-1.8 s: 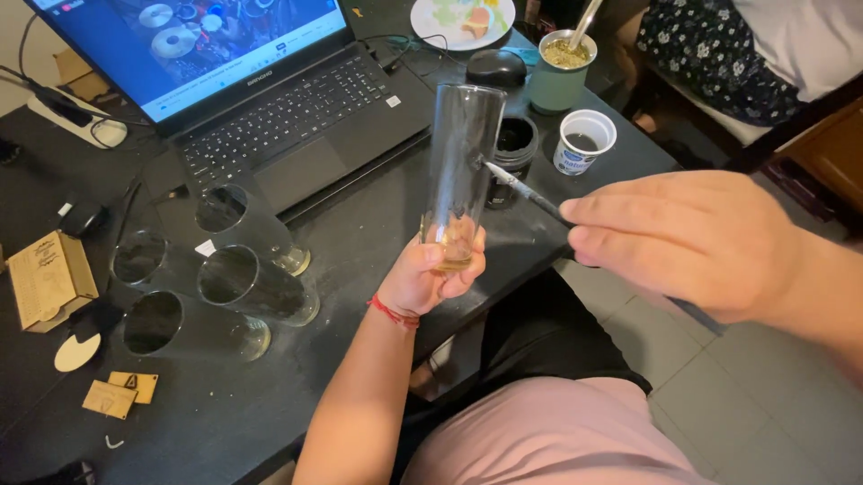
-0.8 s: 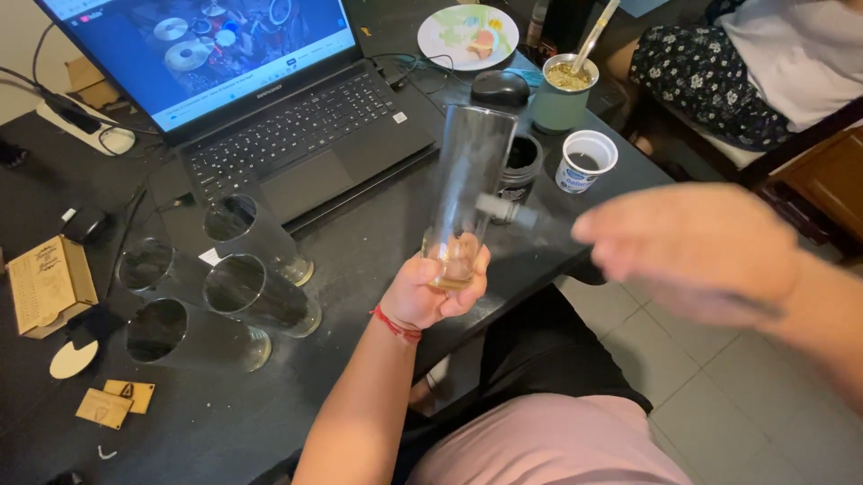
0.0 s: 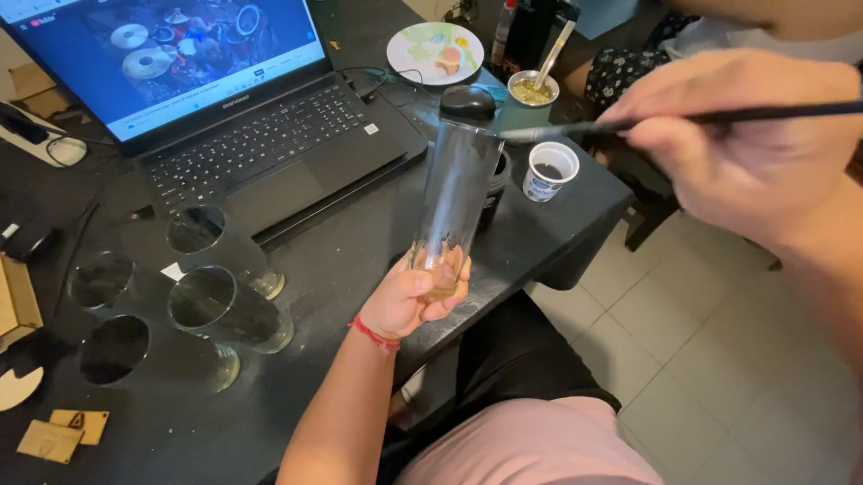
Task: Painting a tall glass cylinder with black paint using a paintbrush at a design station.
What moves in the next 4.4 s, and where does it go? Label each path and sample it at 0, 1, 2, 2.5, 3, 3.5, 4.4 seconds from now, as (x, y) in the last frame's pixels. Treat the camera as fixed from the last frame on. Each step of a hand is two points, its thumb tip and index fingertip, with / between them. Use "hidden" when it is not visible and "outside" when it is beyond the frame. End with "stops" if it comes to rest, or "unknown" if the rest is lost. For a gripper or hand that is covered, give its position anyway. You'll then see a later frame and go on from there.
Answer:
tall drinking glass: (453, 209) (451, 212) (454, 213) (458, 215) (457, 213) (458, 211) (439, 196)
black-handled paintbrush: (681, 120) (694, 103) (679, 156) (691, 146) (696, 126) (652, 180) (638, 188)
left hand: (436, 280)/(465, 279) (429, 281)/(460, 281) (440, 281)/(456, 283) (448, 283)/(427, 294) (448, 282)/(431, 291) (452, 280)/(429, 296) (422, 271)/(452, 273)
right hand: (633, 140)/(637, 122) (679, 105)/(675, 97) (633, 152)/(641, 140) (647, 135)/(650, 131) (668, 124)/(672, 118) (620, 167)/(615, 158) (614, 196)/(609, 192)

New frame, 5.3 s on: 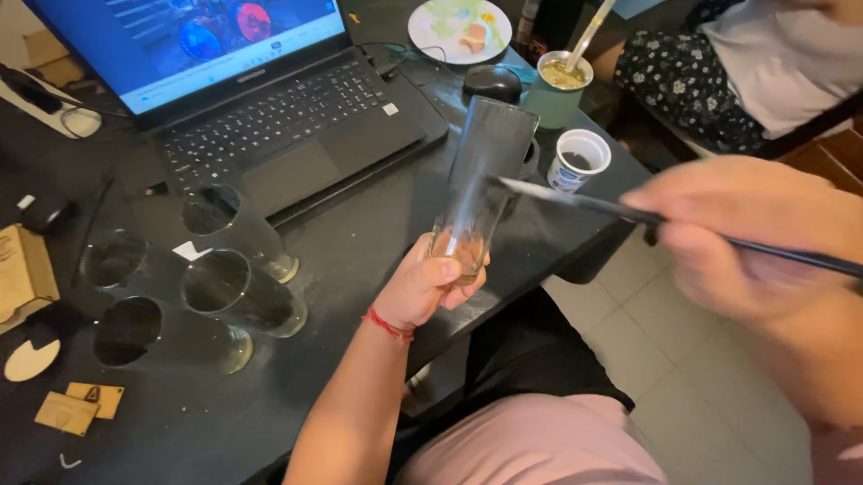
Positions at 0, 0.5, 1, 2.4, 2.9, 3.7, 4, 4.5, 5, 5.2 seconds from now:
tall drinking glass: (480, 190) (448, 166) (331, 242) (390, 295) (394, 300) (394, 300) (392, 299) (384, 288) (373, 290) (390, 303)
black-handled paintbrush: (674, 225) (682, 245) (690, 234) (560, 90) (519, 103) (555, 108) (578, 113) (644, 134) (641, 203) (644, 254)
left hand: (462, 264)/(483, 264) (467, 242)/(425, 201) (405, 307)/(397, 283) (439, 362)/(424, 333) (439, 366)/(424, 334) (439, 366)/(424, 337) (437, 363)/(420, 334) (423, 351)/(414, 316) (390, 361)/(412, 336) (390, 386)/(434, 342)
right hand: (676, 227)/(664, 208) (774, 268)/(723, 250) (773, 264)/(725, 242) (539, 100)/(546, 107) (506, 131)/(524, 136) (529, 119)/(544, 140) (564, 103)/(578, 128) (666, 115)/(662, 136) (696, 187)/(666, 190) (746, 254)/(702, 241)

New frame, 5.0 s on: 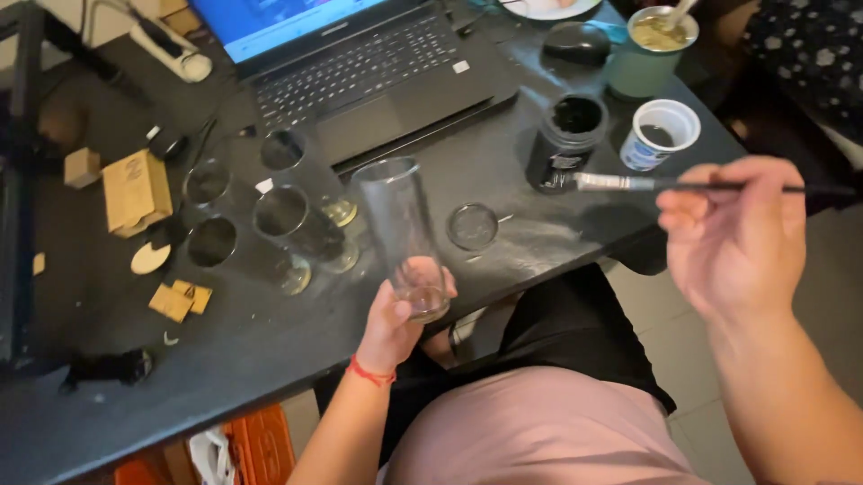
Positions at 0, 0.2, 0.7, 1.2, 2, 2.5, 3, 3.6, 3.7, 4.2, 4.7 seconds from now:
tall drinking glass: (403, 238) (415, 252) (425, 281) (423, 315) (406, 324) (411, 312) (414, 306) (412, 299) (420, 306) (417, 299) (430, 284)
black-handled paintbrush: (701, 186) (691, 242) (734, 291) (629, 355) (661, 360) (665, 384) (667, 368) (687, 413) (685, 388) (659, 431) (687, 393)
left hand: (406, 303)/(435, 288) (403, 325)/(451, 295) (448, 395)/(448, 363) (394, 436)/(474, 412) (384, 454)/(461, 425) (394, 438)/(463, 409) (390, 434)/(468, 405) (417, 422)/(471, 382) (425, 430)/(472, 388) (442, 420)/(457, 379) (452, 396)/(440, 382)
right hand: (772, 173)/(735, 175) (812, 256)/(764, 237) outside/(832, 307) (682, 410)/(654, 368) (720, 422)/(681, 368) (704, 435)/(672, 390) (734, 425)/(678, 362) (733, 454)/(689, 400) (739, 437)/(695, 383) (681, 444)/(644, 405) (709, 423)/(671, 382)

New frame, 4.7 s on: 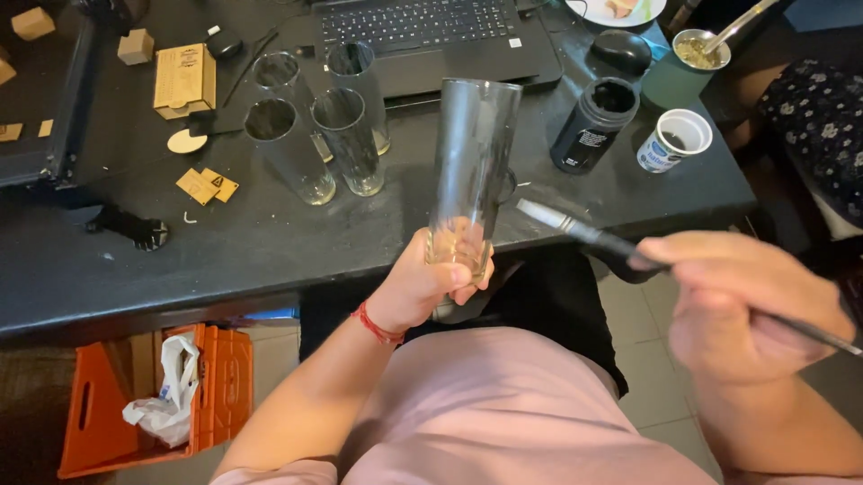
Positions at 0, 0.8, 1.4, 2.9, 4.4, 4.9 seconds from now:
tall drinking glass: (472, 179) (482, 172) (504, 169) (486, 211) (479, 195) (484, 205)
black-handled paintbrush: (674, 272) (647, 294) (699, 283) (807, 232) (696, 302) (676, 297)
left hand: (469, 276)/(456, 270) (490, 267)/(477, 247) (501, 263)/(474, 254) (425, 298)/(503, 274) (466, 294)/(431, 300) (466, 297)/(438, 291)
right hand: (688, 289)/(662, 270) (662, 292)/(642, 292) (711, 291)/(689, 279) outside/(828, 231) (692, 310)/(676, 294) (731, 328)/(663, 293)

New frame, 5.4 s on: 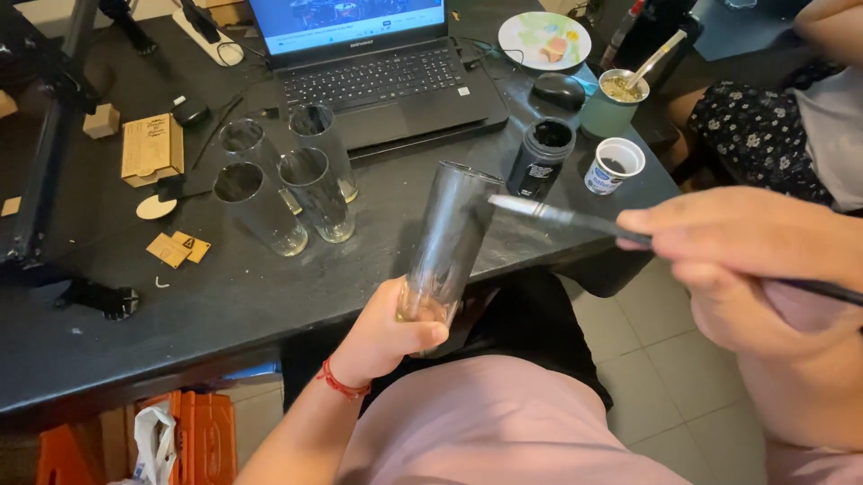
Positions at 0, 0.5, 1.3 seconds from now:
tall drinking glass: (446, 252) (446, 252) (436, 269)
left hand: (441, 334)/(409, 322) (435, 339)/(406, 335) (392, 354)/(453, 321)
right hand: (673, 247)/(652, 231) (649, 260)/(646, 250) (694, 270)/(697, 259)

